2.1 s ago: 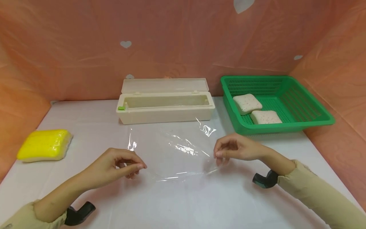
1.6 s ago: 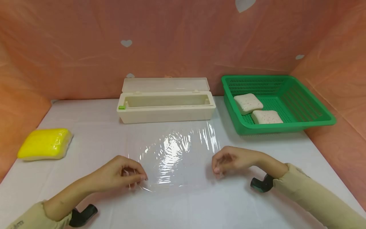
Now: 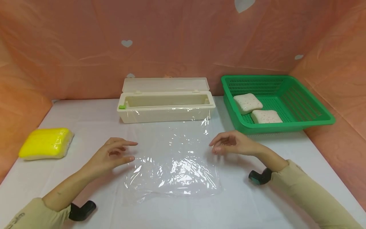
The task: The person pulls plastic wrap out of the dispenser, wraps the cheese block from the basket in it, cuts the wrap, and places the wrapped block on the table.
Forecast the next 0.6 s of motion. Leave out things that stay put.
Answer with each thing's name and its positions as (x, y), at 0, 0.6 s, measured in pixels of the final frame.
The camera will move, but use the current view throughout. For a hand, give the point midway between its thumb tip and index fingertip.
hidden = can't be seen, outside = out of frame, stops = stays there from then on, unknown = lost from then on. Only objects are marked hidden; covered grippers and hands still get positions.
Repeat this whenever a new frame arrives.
right hand: (213, 149) (237, 109)

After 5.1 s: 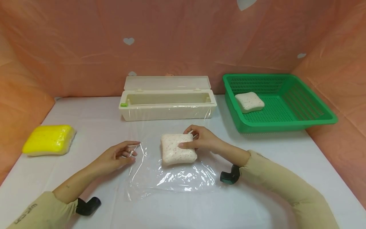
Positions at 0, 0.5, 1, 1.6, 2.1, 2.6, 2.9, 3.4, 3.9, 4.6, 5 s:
clear plastic wrap sheet: (172, 158) (172, 158) (172, 158) (172, 158) (171, 156) (172, 152) (172, 150) (172, 148) stops
left hand: (135, 152) (135, 151) (132, 155) (138, 194) (135, 193) (136, 185) (135, 177) (134, 167) (135, 161) (148, 157) (160, 165)
right hand: (180, 141) (175, 147) (179, 145) (205, 177) (216, 186) (212, 176) (214, 171) (214, 158) (208, 153) (196, 153) (185, 161)

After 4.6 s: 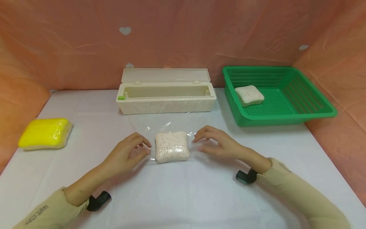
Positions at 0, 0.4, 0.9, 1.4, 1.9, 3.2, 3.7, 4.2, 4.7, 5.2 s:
clear plastic wrap sheet: (170, 140) (170, 140) (170, 139) (170, 135) (170, 131) (170, 119) (169, 120) (169, 120) (163, 119) (163, 119)
white speckled cheese block with browned side: (172, 147) (172, 147) (173, 146) (173, 144) (171, 136) (170, 117) (164, 116) stops
left hand: (146, 150) (159, 158) (160, 157) (161, 152) (159, 139) (150, 119) (134, 123) (131, 120) (121, 109) (117, 91)
right hand: (195, 146) (184, 155) (181, 155) (182, 148) (182, 133) (185, 112) (198, 112) (199, 109) (200, 98) (171, 99)

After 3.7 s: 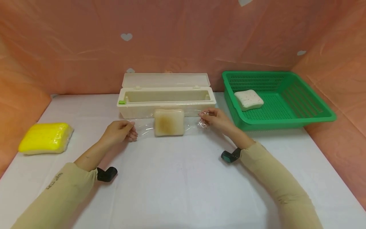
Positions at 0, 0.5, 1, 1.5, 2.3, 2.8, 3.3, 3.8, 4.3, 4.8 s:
small green slide cutter: (122, 102) (122, 102) (122, 102) (122, 102) (122, 102) (122, 102) (122, 102) (126, 102) (132, 103) (137, 103)
left hand: (134, 128) (131, 124) (121, 113) (118, 96) (126, 98) stops
right hand: (198, 117) (199, 113) (200, 103) (171, 104) (134, 96) (120, 99) (121, 102) (124, 103) (130, 103) (136, 103)

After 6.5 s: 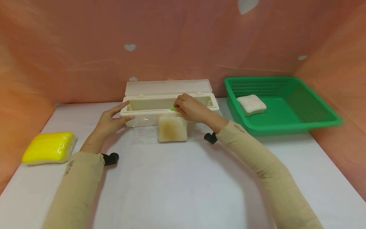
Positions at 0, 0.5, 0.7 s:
small green slide cutter: (174, 109) (184, 108) (187, 109)
right hand: (173, 108) (184, 108) (186, 108)

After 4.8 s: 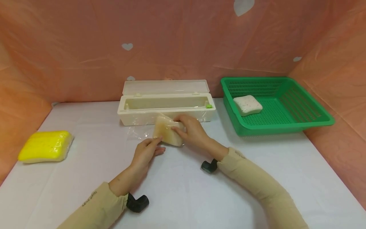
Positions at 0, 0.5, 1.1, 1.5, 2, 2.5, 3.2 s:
clear plastic wrap sheet: (169, 132) (167, 143) (173, 153) (172, 153) (172, 153) (173, 156) (173, 156)
white speckled cheese block with browned side: (169, 130) (166, 141) (172, 149) stops
left hand: (159, 140) (151, 138) (157, 137) (159, 136) (157, 136) (164, 136) (164, 133)
right hand: (171, 125) (172, 141) (178, 139) (172, 131) (176, 129) (175, 132) (174, 135)

